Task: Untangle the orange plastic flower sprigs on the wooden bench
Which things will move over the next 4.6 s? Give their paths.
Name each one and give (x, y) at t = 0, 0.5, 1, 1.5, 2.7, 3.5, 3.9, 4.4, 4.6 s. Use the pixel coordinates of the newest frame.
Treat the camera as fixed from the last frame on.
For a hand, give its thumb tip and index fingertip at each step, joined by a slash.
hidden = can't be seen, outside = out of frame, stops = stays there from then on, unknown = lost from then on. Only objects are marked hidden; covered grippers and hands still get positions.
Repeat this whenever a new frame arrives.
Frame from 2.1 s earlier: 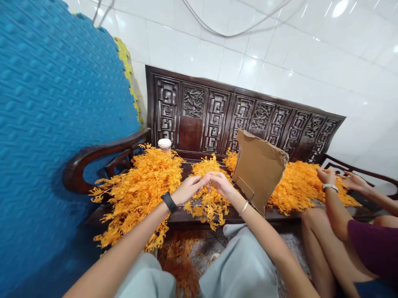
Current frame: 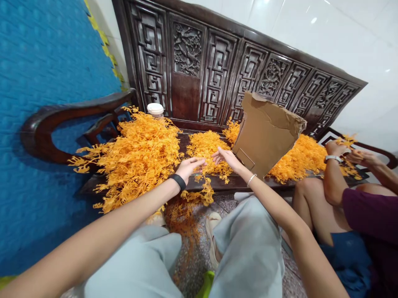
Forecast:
orange plastic flower sprig: (200, 189) (200, 186) (200, 181) (198, 183) (202, 185) (206, 180) (205, 190) (201, 180) (203, 179)
left hand: (209, 161)/(207, 161) (209, 160)/(206, 162) (208, 153)/(206, 153) (212, 150)/(208, 157) (214, 157)/(215, 164) (207, 147)/(210, 150) (210, 159)/(211, 163) (199, 143)/(203, 152) (200, 145)/(204, 154)
right hand: (218, 147)/(213, 158) (208, 159)/(207, 160) (206, 151)/(206, 154) (217, 147)/(217, 149) (214, 158)/(215, 159) (208, 146)/(209, 143) (216, 135)/(216, 135) (213, 144)/(208, 146) (207, 154)/(204, 153)

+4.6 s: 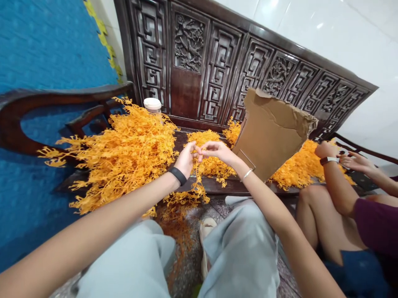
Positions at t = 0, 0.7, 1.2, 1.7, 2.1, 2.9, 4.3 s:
orange plastic flower sprig: (195, 182) (192, 184) (200, 180) (203, 186) (199, 185) (203, 183) (204, 183)
left hand: (195, 142)/(199, 153) (199, 145)/(196, 154) (205, 142)/(201, 149) (209, 151)/(208, 159) (200, 156)/(204, 149) (208, 157)/(209, 148) (207, 146)/(208, 153)
right hand: (202, 153)/(199, 152) (204, 142)/(206, 142) (208, 136)/(209, 137) (219, 137)/(219, 136) (217, 146)/(215, 140) (205, 163)/(206, 161) (209, 148)/(212, 150)

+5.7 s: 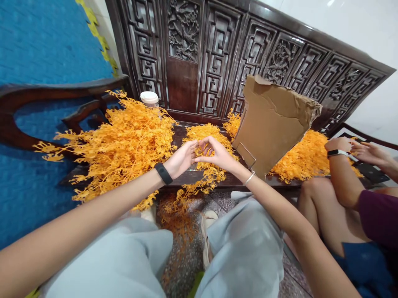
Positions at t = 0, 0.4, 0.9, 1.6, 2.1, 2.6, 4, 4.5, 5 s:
orange plastic flower sprig: (200, 177) (199, 177) (195, 183) (188, 183) (183, 179) (189, 172) (195, 173) (195, 171) (193, 174)
left hand: (198, 141)/(206, 144) (197, 146)/(197, 146) (200, 149)/(197, 152) (200, 144)/(196, 150) (198, 144)/(199, 146) (190, 134)/(194, 137) (203, 139)/(199, 143) (197, 135)/(196, 139) unknown
right hand: (197, 159)/(200, 148) (200, 150)/(203, 149) (204, 152)/(201, 149) (215, 135)/(215, 136) (225, 140)/(225, 139) (198, 163)/(196, 158) (205, 136)/(204, 138) (202, 132)/(202, 133) (220, 131)/(218, 131)

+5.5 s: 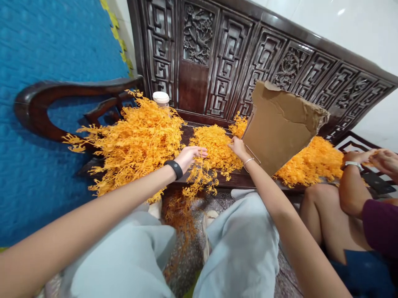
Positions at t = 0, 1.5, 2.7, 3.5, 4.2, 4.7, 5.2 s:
orange plastic flower sprig: (199, 174) (200, 170) (195, 171) (198, 167) (180, 165) (180, 173) (176, 169)
left hand: (202, 156)/(208, 152) (206, 151)/(201, 151) (205, 149)/(206, 155) (200, 147)/(198, 144) (200, 130)/(217, 145) (205, 152)/(202, 124) (201, 155)/(200, 138)
right hand: (229, 145)/(231, 143) (203, 155)/(206, 156) unknown

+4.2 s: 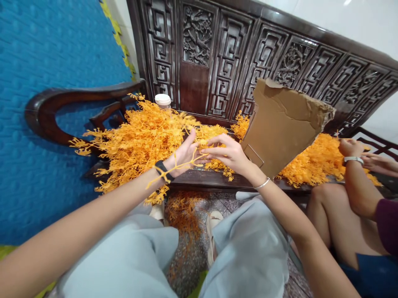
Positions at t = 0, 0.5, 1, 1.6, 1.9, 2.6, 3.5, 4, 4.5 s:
orange plastic flower sprig: (180, 166) (180, 173) (177, 170) (176, 165) (177, 165) (193, 169) (189, 150) (194, 152) (190, 156)
left hand: (199, 131)/(217, 145) (205, 152)/(201, 124) (202, 155)/(200, 138) (200, 149)/(198, 136) (205, 148)/(200, 143) (204, 166)/(197, 173) (202, 143)/(203, 140) (208, 148)/(209, 146) (203, 142)/(200, 147)
right hand: (210, 155)/(202, 153) (210, 148)/(203, 142) (206, 146)/(212, 144) (213, 151)/(213, 144) (216, 144)/(217, 144) (201, 165)/(198, 149) (219, 140)/(217, 142) (222, 139)/(221, 143) (222, 143)/(222, 144)

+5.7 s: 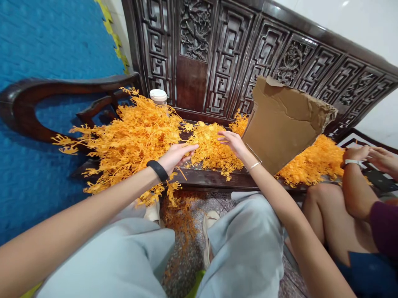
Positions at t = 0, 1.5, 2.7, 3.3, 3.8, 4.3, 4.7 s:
orange plastic flower sprig: (179, 164) (195, 177) (192, 178) (187, 170) stops
left hand: (200, 146)/(192, 154) (212, 151)/(213, 156) (210, 153)/(208, 162) (203, 159)/(198, 166) (202, 158)/(196, 165) (201, 157)/(194, 164) (205, 153)/(198, 161)
right hand: (222, 133)/(219, 134) (226, 132)/(224, 134) (232, 125)/(229, 124) (224, 139)/(224, 137) (212, 157)/(209, 154) (213, 149)/(213, 149) (214, 138)/(216, 141)

